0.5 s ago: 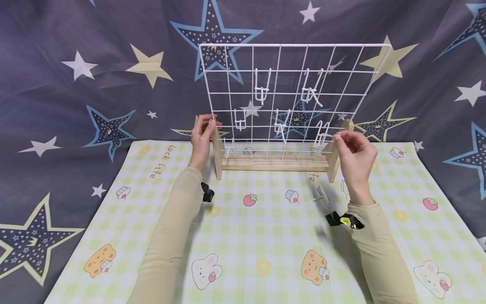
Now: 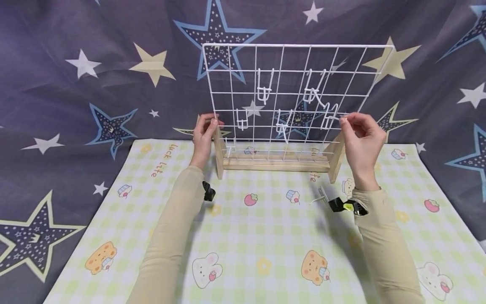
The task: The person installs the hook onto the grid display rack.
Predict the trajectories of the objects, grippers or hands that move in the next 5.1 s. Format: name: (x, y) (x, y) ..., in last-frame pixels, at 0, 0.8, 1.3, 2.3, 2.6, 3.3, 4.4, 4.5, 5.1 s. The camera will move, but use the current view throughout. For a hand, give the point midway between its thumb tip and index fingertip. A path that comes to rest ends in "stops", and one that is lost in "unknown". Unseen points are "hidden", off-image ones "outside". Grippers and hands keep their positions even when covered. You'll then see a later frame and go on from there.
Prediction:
white wire hook: (322, 197) (322, 197) (322, 197) (322, 197) (322, 197) (321, 195) (318, 187) stops
right hand: (336, 118) (326, 133) (326, 137) (308, 168) (297, 184) (306, 194) (312, 180) stops

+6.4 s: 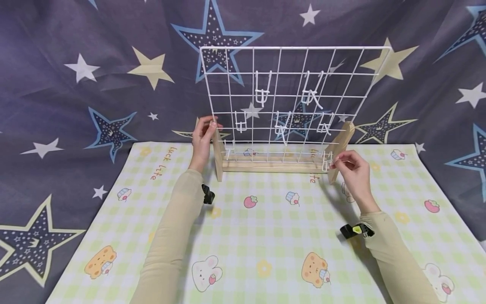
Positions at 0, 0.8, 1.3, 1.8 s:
white wire hook: (327, 162) (332, 150) (329, 153) (322, 157)
right hand: (330, 159) (335, 147) (328, 154) (319, 161)

